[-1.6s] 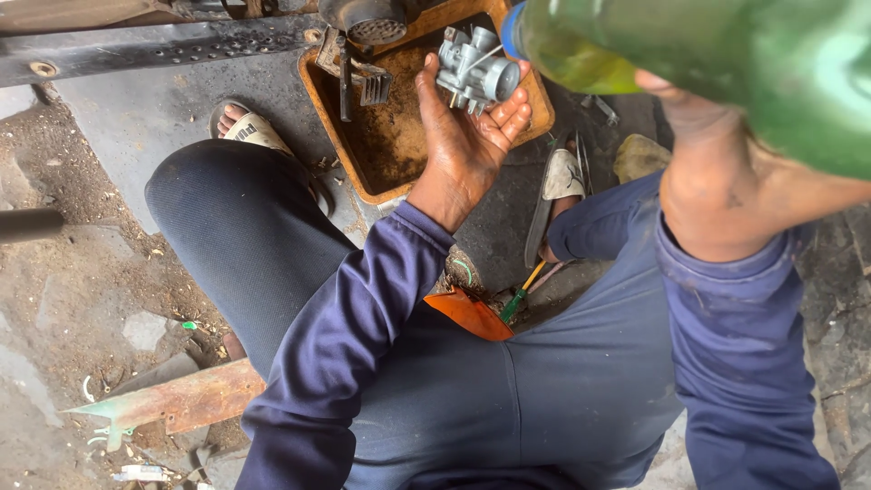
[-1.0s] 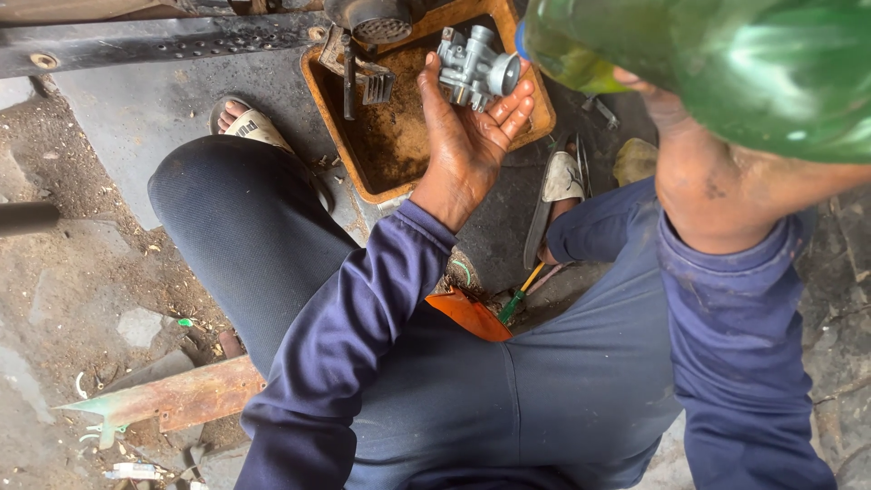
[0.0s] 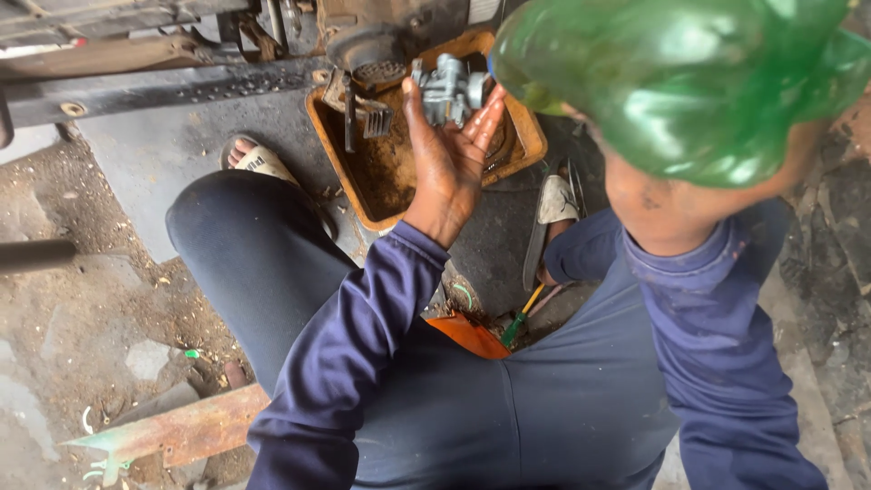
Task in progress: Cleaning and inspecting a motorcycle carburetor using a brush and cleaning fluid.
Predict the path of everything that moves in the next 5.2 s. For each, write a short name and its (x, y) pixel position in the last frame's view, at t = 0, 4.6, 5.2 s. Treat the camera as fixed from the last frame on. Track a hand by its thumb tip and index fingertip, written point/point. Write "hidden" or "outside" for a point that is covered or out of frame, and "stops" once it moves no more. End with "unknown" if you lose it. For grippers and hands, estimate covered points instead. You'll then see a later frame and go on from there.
silver carburetor body: (450, 91) (399, 60) (358, 81)
green plastic bottle with blue cap: (667, 82) hidden outside
small yellow plastic ring: hidden (341, 24) (306, 54)
left hand: (404, 86)/(454, 79) (296, 96)/(380, 17) (299, 119)/(330, 61)
right hand: (598, 102)/(816, 71) outside outside

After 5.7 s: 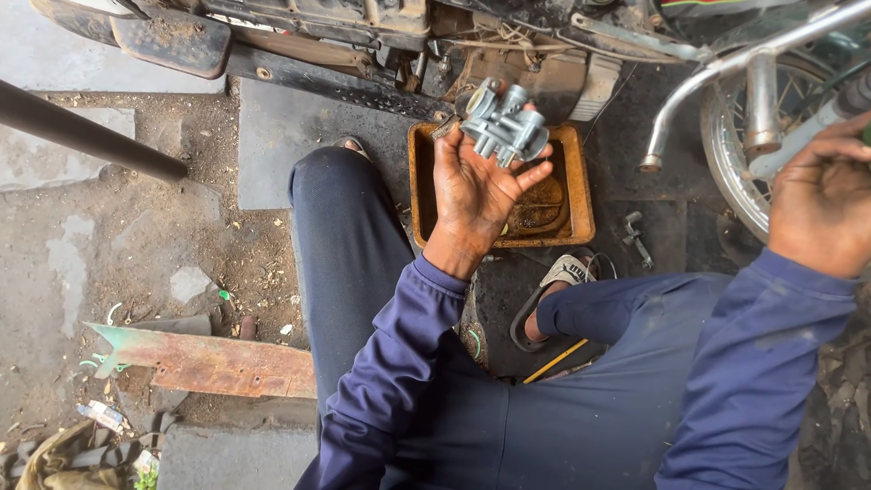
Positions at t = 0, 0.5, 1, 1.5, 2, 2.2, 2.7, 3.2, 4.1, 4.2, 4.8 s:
silver carburetor body: (504, 125) (516, 109) (631, 69) (542, 76) (563, 93) (561, 97) (565, 101) (567, 105) (545, 134) stops
green plastic bottle with blue cap: (866, 132) outside outside (838, 150) (764, 155) (767, 171) (781, 187) (782, 188) (738, 182) (734, 183) (739, 167)
small yellow plastic ring: (478, 99) (488, 83) (648, 101) (568, 91) (519, 85) (517, 91) (523, 96) (498, 192) (487, 234) stops
left hand: (440, 124)/(502, 95) (446, 113)/(501, 84) (636, 140)/(631, 58) (487, 77)/(537, 51) (520, 95)/(533, 105) (518, 100)/(533, 107) (527, 104)/(547, 98) (514, 102)/(549, 93) (499, 133)/(554, 108) (499, 132)/(554, 107) (506, 131)/(552, 112)

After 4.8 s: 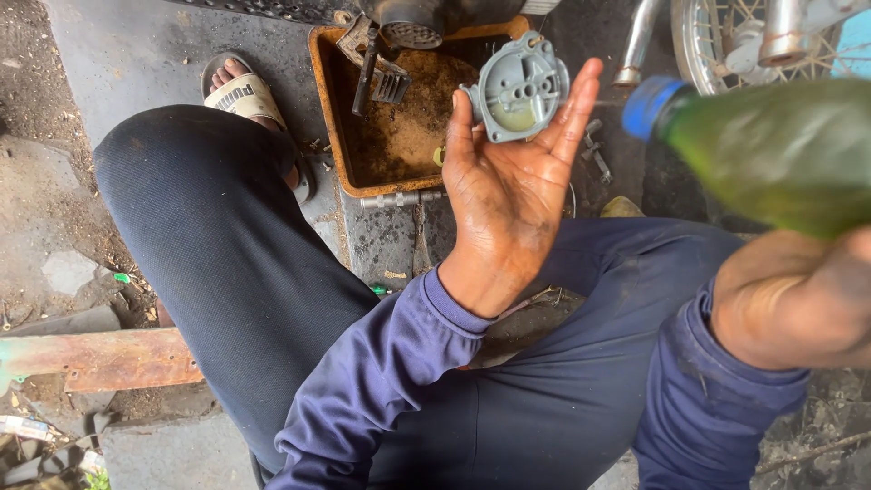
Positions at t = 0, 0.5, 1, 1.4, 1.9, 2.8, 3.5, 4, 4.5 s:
silver carburetor body: (520, 90) (533, 96) (623, 78) outside (480, 140) (471, 190) outside outside outside
green plastic bottle with blue cap: (776, 150) (856, 128) outside outside outside outside outside outside outside
left hand: (454, 89)/(521, 54) (466, 89)/(524, 71) (644, 141)/(653, 102) (583, 61)/outside (576, 145)/(547, 96) (447, 184)/(439, 172) outside outside outside
right hand: outside/(864, 171) outside outside outside outside outside outside outside outside

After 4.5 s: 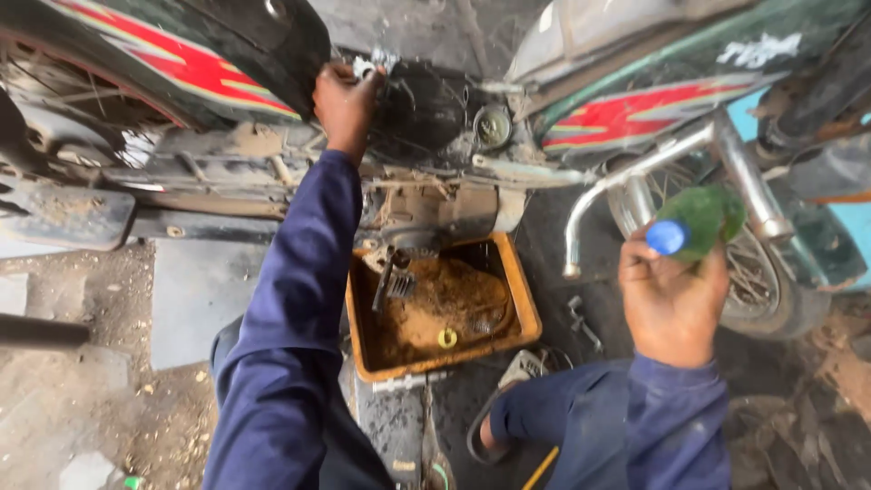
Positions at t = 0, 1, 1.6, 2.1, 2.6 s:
green plastic bottle with blue cap: (697, 223) (720, 219) (731, 231) (749, 245) hidden
round metal float bowl with small parts: (493, 125) (493, 125) hidden hidden (501, 245)
left hand: (377, 70)/(352, 75) (392, 87)/(369, 87) (459, 156)/(448, 151) unknown
right hand: (716, 225)/(700, 210) (733, 235)/(711, 230) (744, 252)/(712, 235) (761, 267)/(736, 259) unknown

